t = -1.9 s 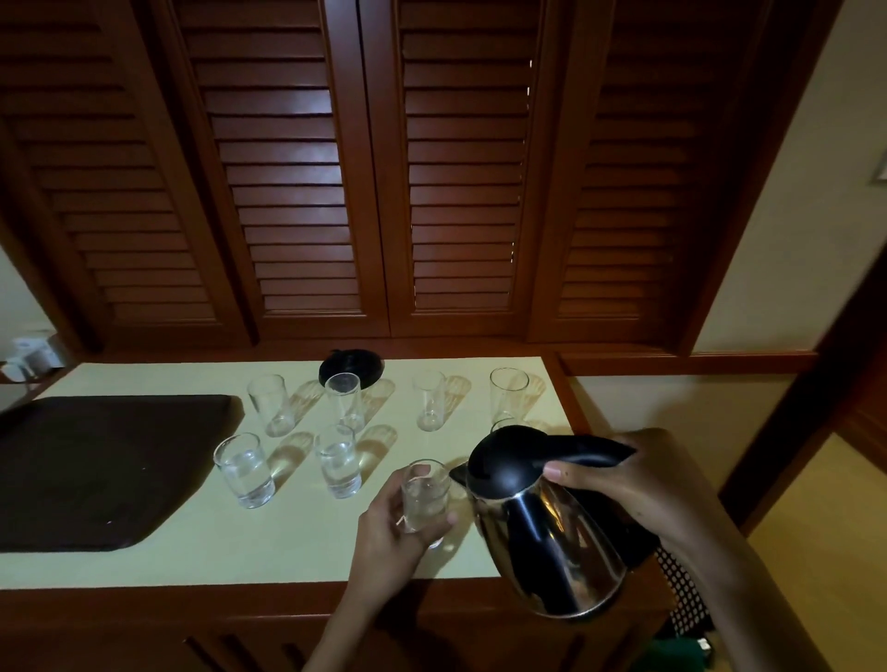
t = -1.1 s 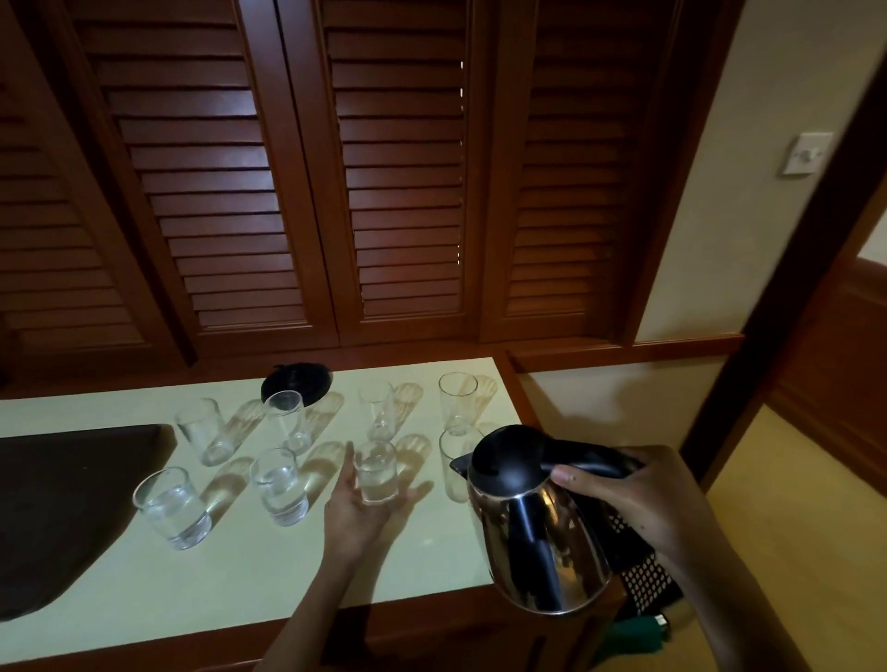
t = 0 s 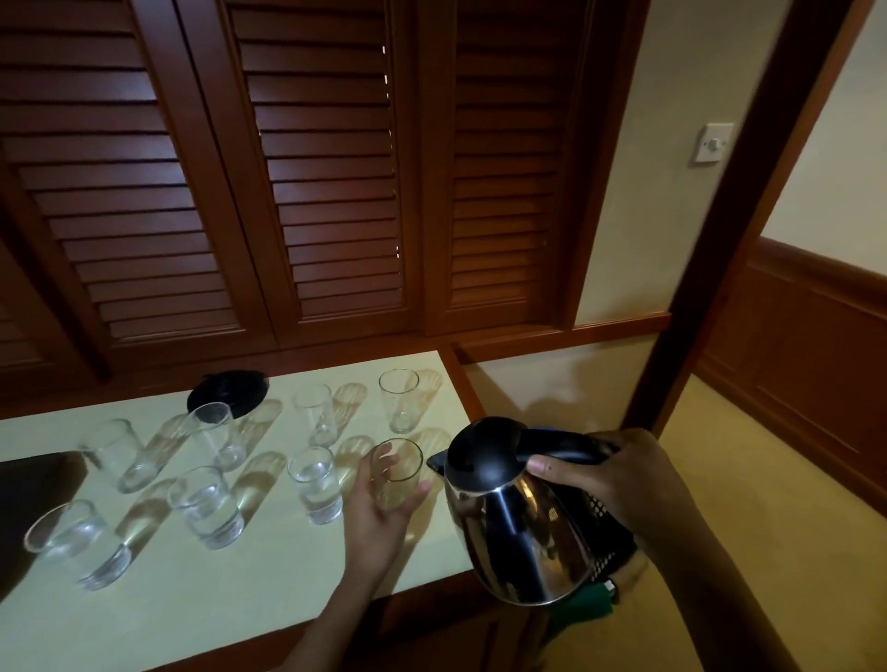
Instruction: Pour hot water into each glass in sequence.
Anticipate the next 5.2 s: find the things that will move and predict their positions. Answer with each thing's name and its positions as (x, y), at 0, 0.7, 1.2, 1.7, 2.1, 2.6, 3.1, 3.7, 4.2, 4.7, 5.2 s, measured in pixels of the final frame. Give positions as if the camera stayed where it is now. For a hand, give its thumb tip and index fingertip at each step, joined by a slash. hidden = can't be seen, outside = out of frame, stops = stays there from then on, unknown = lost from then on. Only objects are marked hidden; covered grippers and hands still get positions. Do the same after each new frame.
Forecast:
steel kettle with black lid and handle: (521, 509) (468, 534) (458, 529) (454, 529) (459, 527) (466, 530) (471, 530) (475, 524) (493, 505) (529, 500) (530, 505)
clear drinking glass: (396, 475) (338, 536) (323, 543) (317, 543) (322, 544) (326, 550) (333, 548) (342, 540) (374, 506) (402, 459) (395, 461)
left hand: (433, 484)/(393, 446) (394, 537)/(358, 483) (386, 543)/(351, 487) (384, 542)/(348, 489) (385, 545)/(351, 491) (387, 548)/(350, 492) (389, 550)/(353, 494) (395, 545)/(359, 492) (417, 519)/(383, 472) (438, 472)/(401, 441) (376, 519)/(354, 448)
right hand: (535, 473)/(541, 453) (461, 489)/(482, 468) (425, 476)/(476, 473) (418, 477)/(472, 470) (421, 477)/(471, 466) (428, 477)/(485, 471) (435, 479)/(487, 470) (442, 473)/(493, 467) (501, 462)/(527, 462) (540, 458)/(558, 454) (537, 463)/(557, 457)

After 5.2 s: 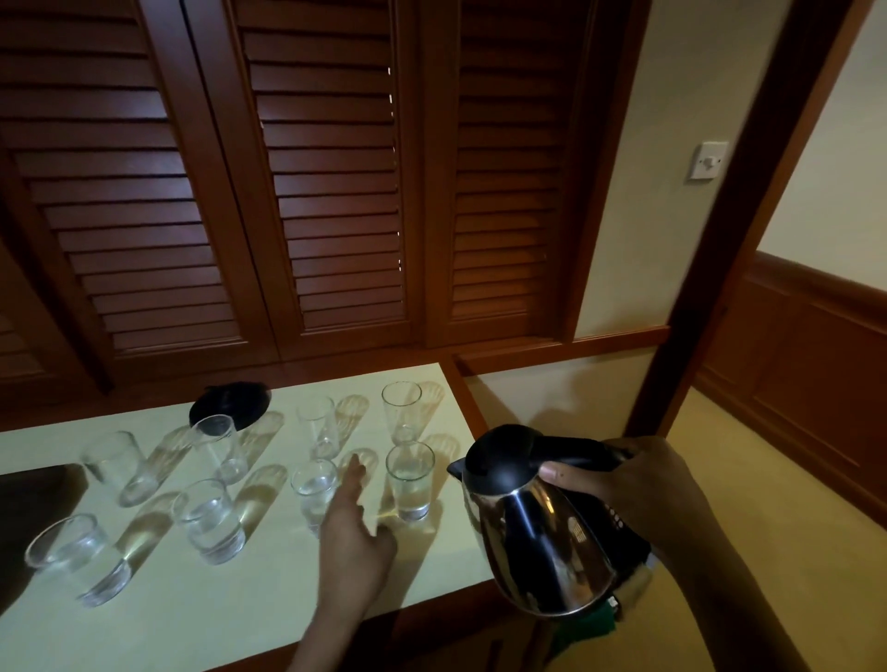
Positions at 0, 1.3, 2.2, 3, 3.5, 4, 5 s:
steel kettle with black lid and handle: (535, 518) (528, 499) (459, 573) (439, 569) (445, 559) (447, 557) (456, 549)
clear drinking glass: (403, 412) (398, 352) (330, 562) stops
left hand: (380, 533)/(358, 461) (418, 368)/(398, 326) (367, 600)/(340, 526) (368, 609)/(341, 530) (365, 605)/(340, 528) (368, 603)/(342, 526) (370, 601)/(344, 525)
right hand: (542, 476)/(562, 470) (536, 456)/(556, 449) (464, 530)/(474, 503) (399, 535)/(466, 506) (403, 521)/(461, 494) (402, 524)/(456, 493) (416, 504)/(461, 484)

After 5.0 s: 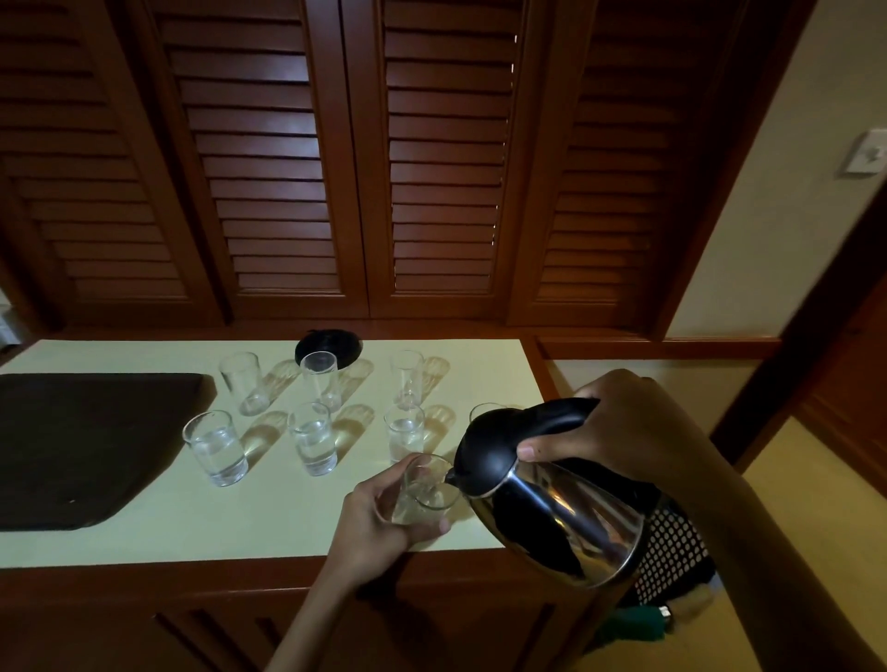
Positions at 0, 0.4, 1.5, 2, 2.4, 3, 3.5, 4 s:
steel kettle with black lid and handle: (547, 495) (551, 497) (584, 501) (629, 482) (619, 459) (613, 458) (598, 454) (593, 459)
clear drinking glass: (424, 493) (427, 495) (439, 484) (474, 343) (490, 368) (483, 375) stops
slim clear drinking glass: (407, 378) (407, 378) (407, 378) (407, 378) (407, 378) (407, 378) (407, 378) (415, 352)
left hand: (449, 531)/(430, 463) (450, 533)/(431, 464) (467, 511)/(442, 445) (494, 359)/(473, 318) (509, 377)/(483, 350) (493, 390)/(462, 322) (427, 390)/(389, 358) (438, 357)/(421, 339)
right hand: (517, 446)/(556, 440) (520, 448)/(559, 442) (616, 464)/(618, 449) (655, 443)/(660, 438) (648, 422)/(650, 425) (638, 422)/(653, 420) (622, 415)/(633, 412) (622, 416)/(618, 409)

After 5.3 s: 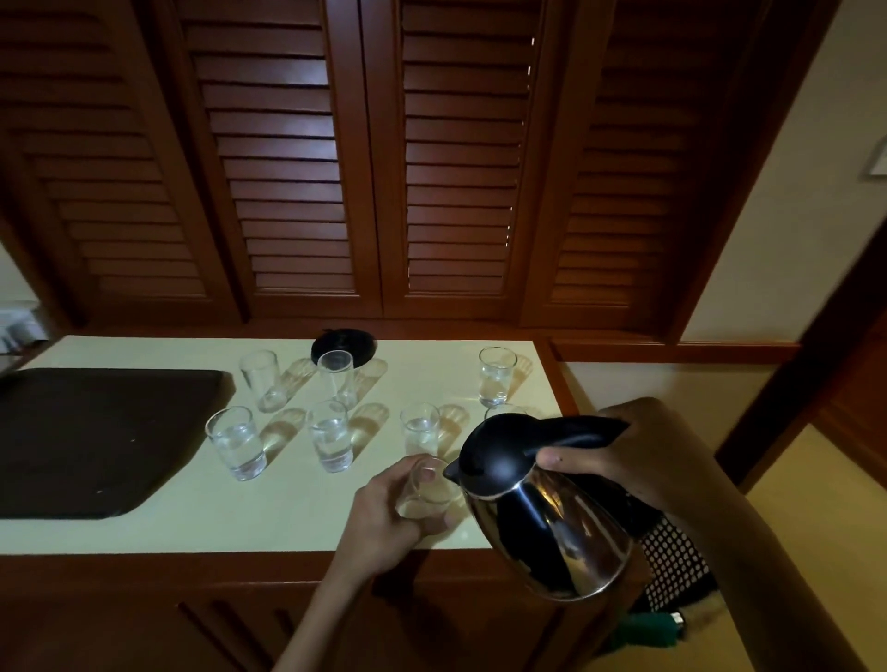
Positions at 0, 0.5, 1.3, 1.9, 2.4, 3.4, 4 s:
steel kettle with black lid and handle: (542, 504) (538, 501) (545, 504) (549, 506) (546, 505) (544, 503) (560, 500)
slim clear drinking glass: (428, 489) (426, 493) (433, 503) (433, 507) (429, 507) (427, 506) (437, 495)
right hand: (552, 462)/(564, 459) (521, 452)/(563, 458) (522, 471)/(546, 443) (520, 483)/(562, 449) (531, 474)/(564, 451) (518, 468)/(554, 452) (577, 452)/(578, 448)

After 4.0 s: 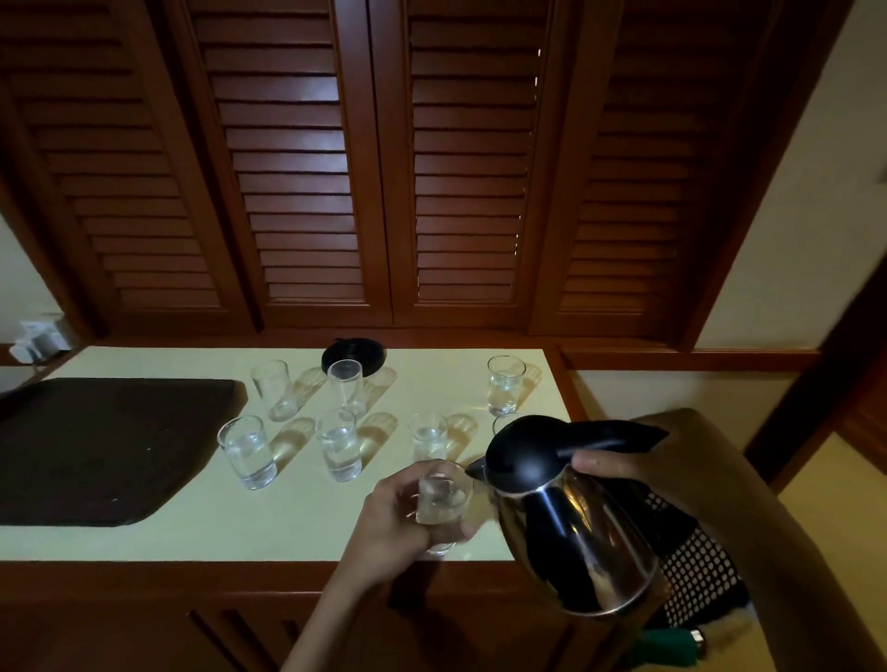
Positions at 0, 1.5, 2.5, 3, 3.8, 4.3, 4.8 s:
steel kettle with black lid and handle: (567, 513) (619, 456) (521, 467) (506, 465) (502, 500) (506, 521) (509, 512)
slim clear drinking glass: (442, 506) (438, 386) stops
slim clear drinking glass: (348, 388) (348, 388) (349, 386) (348, 327) (379, 497) (395, 508) (401, 514)
left hand: (468, 538)/(461, 482) (447, 409)/(437, 380) (366, 392)/(340, 386) (371, 324)/(355, 303) (411, 517)/(393, 466) (425, 534)/(411, 481) (435, 544)/(419, 486)
right hand: (582, 463)/(585, 459) (659, 419)/(658, 415) (553, 431)/(552, 424) (540, 421)/(541, 418) (545, 457)/(563, 460) (504, 481)/(535, 466) (486, 470)/(538, 468)

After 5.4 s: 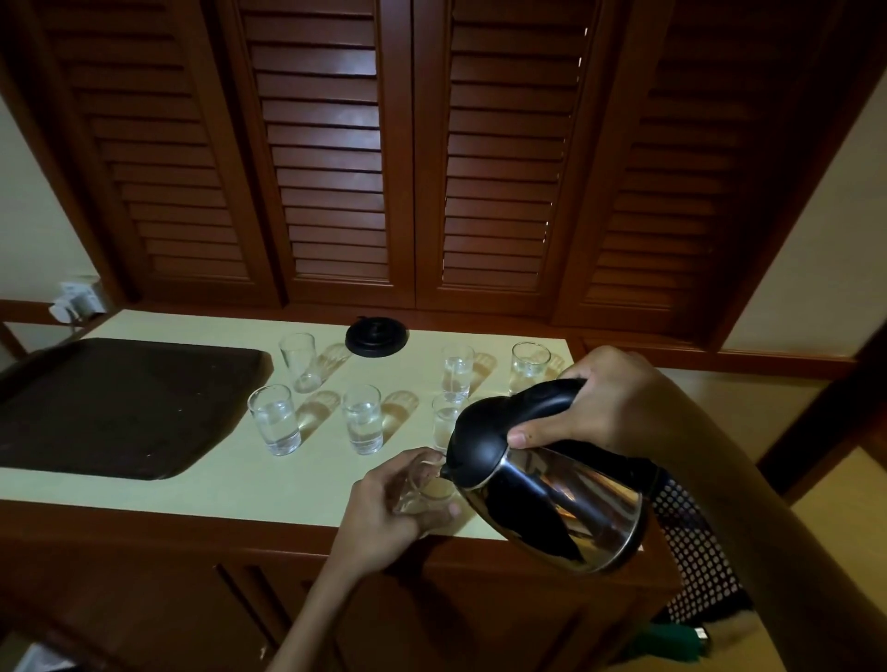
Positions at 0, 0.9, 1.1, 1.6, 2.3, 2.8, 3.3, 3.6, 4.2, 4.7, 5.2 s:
steel kettle with black lid and handle: (543, 481) (548, 477) (548, 476) (548, 475) (551, 476) (552, 477) (553, 479) (553, 480) (558, 485) (547, 428) (480, 368)
slim clear drinking glass: (425, 486) (428, 486) (427, 485) (427, 486) (431, 489) (432, 489) (432, 491) (432, 491) (433, 490) (396, 388) (369, 340)
left hand: (454, 516)/(443, 462) (460, 517)/(446, 458) (459, 517)/(446, 458) (459, 515)/(445, 459) (462, 518)/(449, 461) (462, 518)/(449, 460) (462, 520)/(450, 463) (464, 520)/(450, 462) (462, 516)/(448, 461) (418, 400)/(407, 356) (394, 347)/(377, 329)
right hand: (503, 446)/(545, 429) (499, 449)/(532, 404) (498, 440)/(538, 414) (497, 443)/(541, 421) (500, 440)/(543, 418) (502, 439)/(549, 421) (505, 444)/(547, 424) (502, 443)/(547, 421) (540, 443)/(566, 434) (595, 371)/(609, 382) (522, 316)/(528, 321)

